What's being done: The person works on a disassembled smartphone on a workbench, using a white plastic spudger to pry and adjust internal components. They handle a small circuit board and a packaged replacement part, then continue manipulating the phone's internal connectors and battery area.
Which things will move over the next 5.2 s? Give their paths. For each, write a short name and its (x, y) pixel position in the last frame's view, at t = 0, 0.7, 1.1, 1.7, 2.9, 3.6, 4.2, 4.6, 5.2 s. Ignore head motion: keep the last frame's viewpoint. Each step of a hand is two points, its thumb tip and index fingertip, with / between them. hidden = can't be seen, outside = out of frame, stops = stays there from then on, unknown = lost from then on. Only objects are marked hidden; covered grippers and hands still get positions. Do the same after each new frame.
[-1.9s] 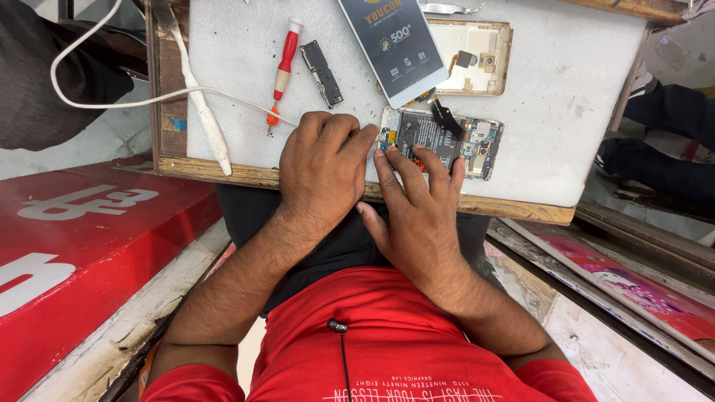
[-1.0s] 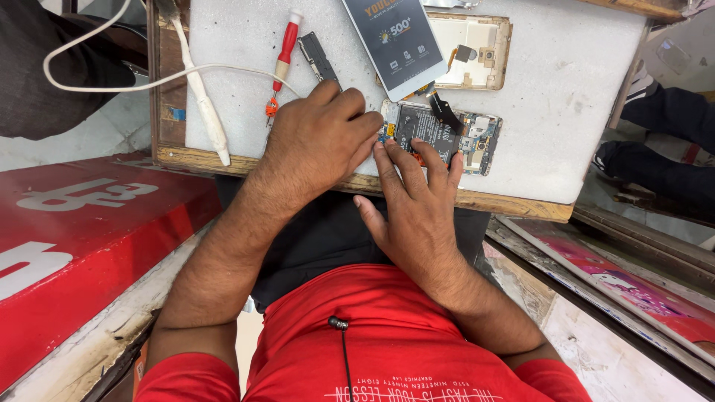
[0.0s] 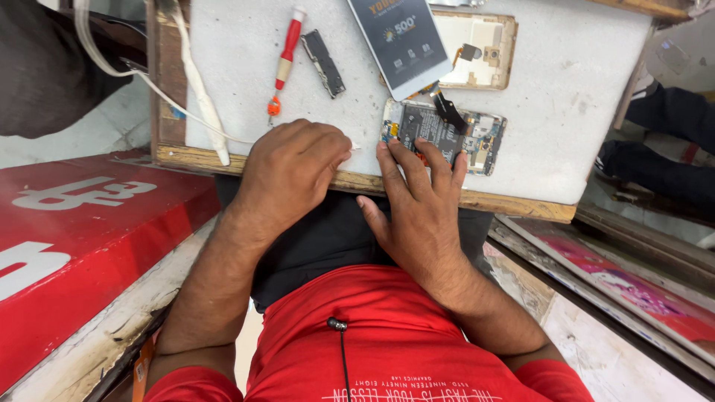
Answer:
white USB charging cable: (168, 98) (191, 121) (189, 124) (193, 119) (191, 122) stops
left hand: (339, 154)/(341, 145) (383, 152)/(386, 128) (390, 149)/(394, 125) (392, 148)/(396, 125) (391, 152)/(395, 125) (393, 149)/(395, 125) (392, 153)/(388, 112) (385, 160)/(387, 115) (385, 161)/(385, 115)
right hand: (363, 202)/(382, 147) (428, 203)/(430, 175) (475, 170)/(476, 159) (564, 212)/(555, 137) (503, 203)/(517, 137) (539, 176)/(532, 148) (400, 145)/(399, 124) (399, 144)/(401, 127) (410, 156)/(398, 134)

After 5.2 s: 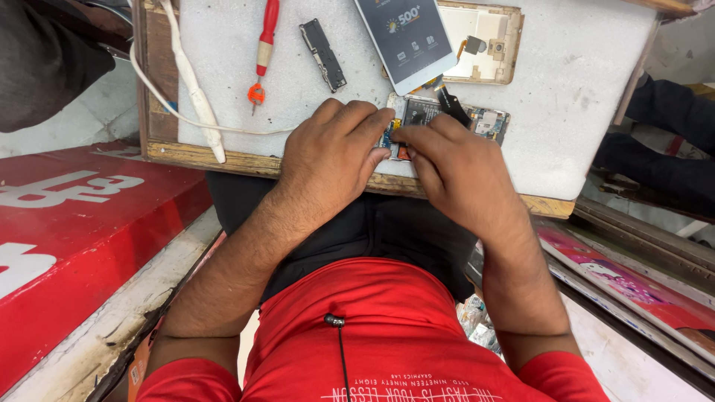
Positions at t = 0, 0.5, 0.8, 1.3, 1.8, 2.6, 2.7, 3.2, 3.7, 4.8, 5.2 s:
small blue circuit board: (387, 137) (390, 138) (391, 137) (435, 194) (442, 197) (442, 195) (444, 195) (438, 194) (447, 202) (435, 167) (434, 169)
left hand: (387, 157)/(388, 111) (389, 149)/(388, 115) (388, 150)/(391, 115) (419, 198)/(421, 175) (428, 207)/(427, 184) (430, 208)/(428, 190) (432, 210)/(428, 191) (426, 204)/(427, 183) (431, 211)/(435, 189) (416, 170)/(424, 144) (418, 172)/(425, 146)
right hand: (413, 153)/(401, 130) (405, 171)/(401, 146) (409, 173)/(413, 148) (445, 194)/(457, 187) (455, 199)/(462, 189) (452, 192)/(452, 181) (452, 191)/(451, 180) (454, 197)/(454, 191) (461, 208)/(464, 198) (441, 177)/(450, 164) (439, 179)/(449, 165)

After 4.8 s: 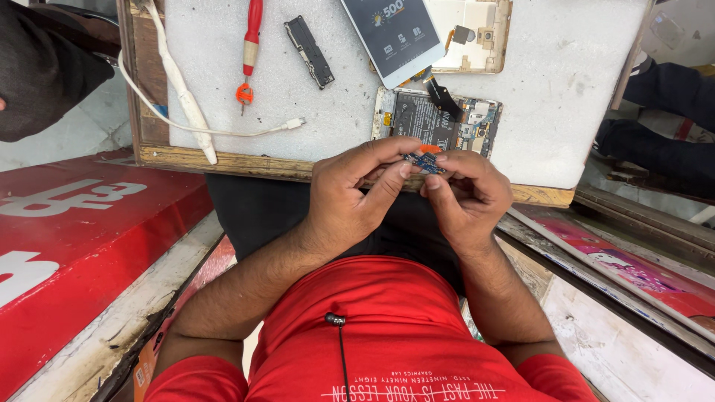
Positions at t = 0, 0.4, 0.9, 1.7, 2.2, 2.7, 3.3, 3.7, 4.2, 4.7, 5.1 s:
small blue circuit board: (425, 163) (424, 165) (448, 155) (480, 139) (471, 146) (471, 149) (518, 211) (545, 214) (495, 182) (496, 174) (486, 177)
clear spray bottle: hidden hidden hidden (423, 208) (449, 193) (452, 197) (500, 247) (510, 247) hidden hidden hidden
left hand: (405, 168)/(411, 141) (406, 170)/(413, 143) (429, 73)/outside (440, 212)/(464, 105) (461, 218)/(489, 151) (467, 211)/(492, 162) (506, 263)/(553, 227) (517, 262)/(562, 222) unknown
right hand: (432, 173)/(440, 160) (430, 176)/(439, 160) (452, 164)/(454, 157) (498, 148)/(489, 123) (490, 157)/(481, 136) (485, 162)/(491, 129) (525, 225)/(566, 206) (538, 230)/(603, 226) (502, 192)/(504, 173) (509, 182)/(506, 147) (514, 172)/(506, 158)

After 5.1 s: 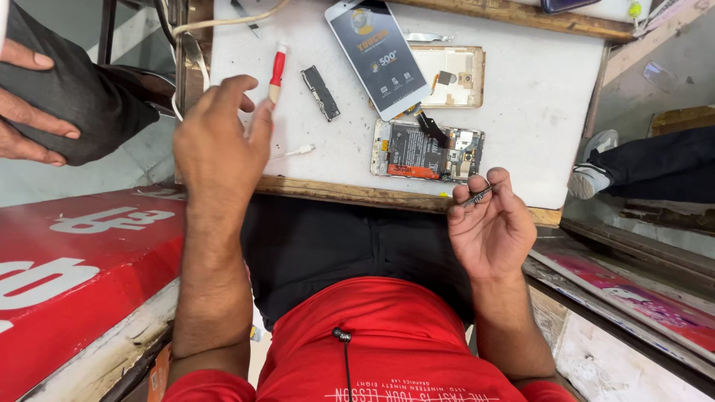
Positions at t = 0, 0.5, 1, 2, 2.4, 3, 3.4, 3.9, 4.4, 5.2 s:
small blue circuit board: (477, 197) (489, 205) (477, 197) (484, 190) (487, 187) (509, 172) (469, 186) (363, 140) (244, 89) (244, 89)
white toothbrush: (202, 69) (212, 105) (235, 99) (454, 213) (443, 217) (452, 198) (459, 196) (380, 150) (195, 94) (210, 103)
small white and teal box: hidden hidden hidden hidden hidden hidden hidden (652, 100) (652, 100) (559, 71)
left hand: (272, 106)/(258, 84) (219, 106)/(194, 89) (249, 123)/(242, 100) (432, 233)/(483, 208) (428, 231)/(480, 207) (444, 225)/(461, 183) (455, 208)/(450, 184) (381, 157)/(373, 145) (213, 101)/(195, 79) (272, 120)/(266, 97)
right hand: (501, 191)/(493, 178) (510, 194)/(508, 175) (535, 175)/(497, 145) (564, 184)/(514, 170) (559, 174)/(504, 160) (564, 176)/(508, 153) (532, 174)/(485, 142) (515, 190)/(491, 146) (577, 219)/(575, 212) (549, 111)/(556, 49)

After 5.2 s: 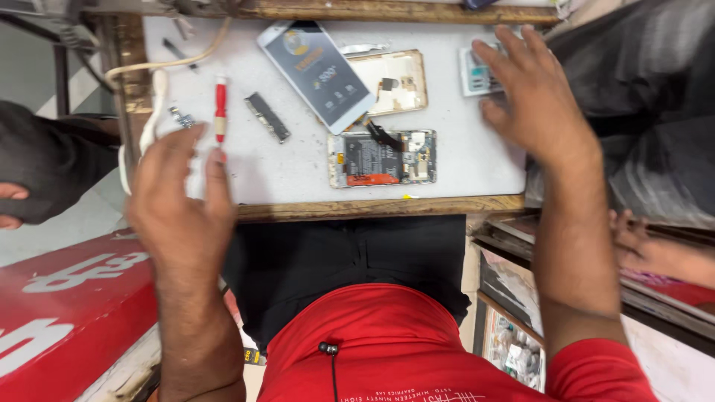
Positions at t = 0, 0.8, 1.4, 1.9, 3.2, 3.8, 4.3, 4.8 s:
small white and teal box: (487, 70) (344, 201) (350, 203) (320, 202) (242, 121) stops
clear plastic part pouch with teal label: hidden hidden hidden hidden (270, 169) (347, 172) (346, 181) (323, 165)
left hand: (211, 154)/(199, 133) (338, 209)/(338, 174) (339, 220)/(337, 188) (314, 210)/(302, 203) (242, 190)/(217, 160) (312, 200)/(314, 195) (318, 194)/(323, 190) (320, 198)/(324, 189)
right hand: (489, 107)/(485, 49) (361, 222)/(344, 174) (367, 224)/(355, 174) (335, 217)/(316, 180) (323, 155)/(304, 132) (387, 167)/(380, 140) (364, 178)/(368, 145) (327, 204)/(335, 195)

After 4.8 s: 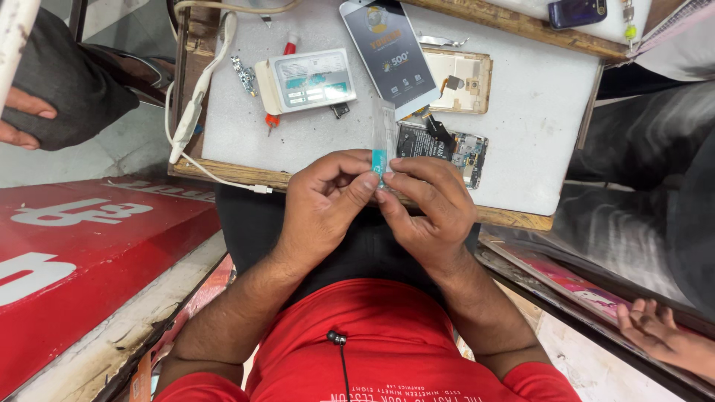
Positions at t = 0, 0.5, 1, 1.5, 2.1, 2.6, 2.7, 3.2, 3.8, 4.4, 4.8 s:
clear plastic part pouch with teal label: (382, 145) (392, 168) (363, 168) (381, 169) (360, 156) (369, 158) (371, 158) (385, 160) (388, 163) (384, 164) (380, 163)
left hand: (370, 179)/(375, 170) (377, 185)/(371, 185) (365, 166)/(356, 159) (370, 175)/(361, 169) (352, 155)/(352, 141) (360, 154)/(350, 150) (359, 151)/(348, 145) (375, 165)/(372, 135) (361, 171)/(368, 150) (370, 175)/(369, 160) (370, 170)/(374, 154)
right hand: (377, 186)/(390, 178) (423, 169)/(426, 168) (406, 176)/(410, 169) (408, 156)/(416, 159) (392, 168)/(385, 166) (395, 164)/(384, 151) (398, 167)/(382, 154) (398, 164)/(393, 160) (401, 161)/(404, 158) (404, 160)/(406, 153) (397, 169)/(389, 161)

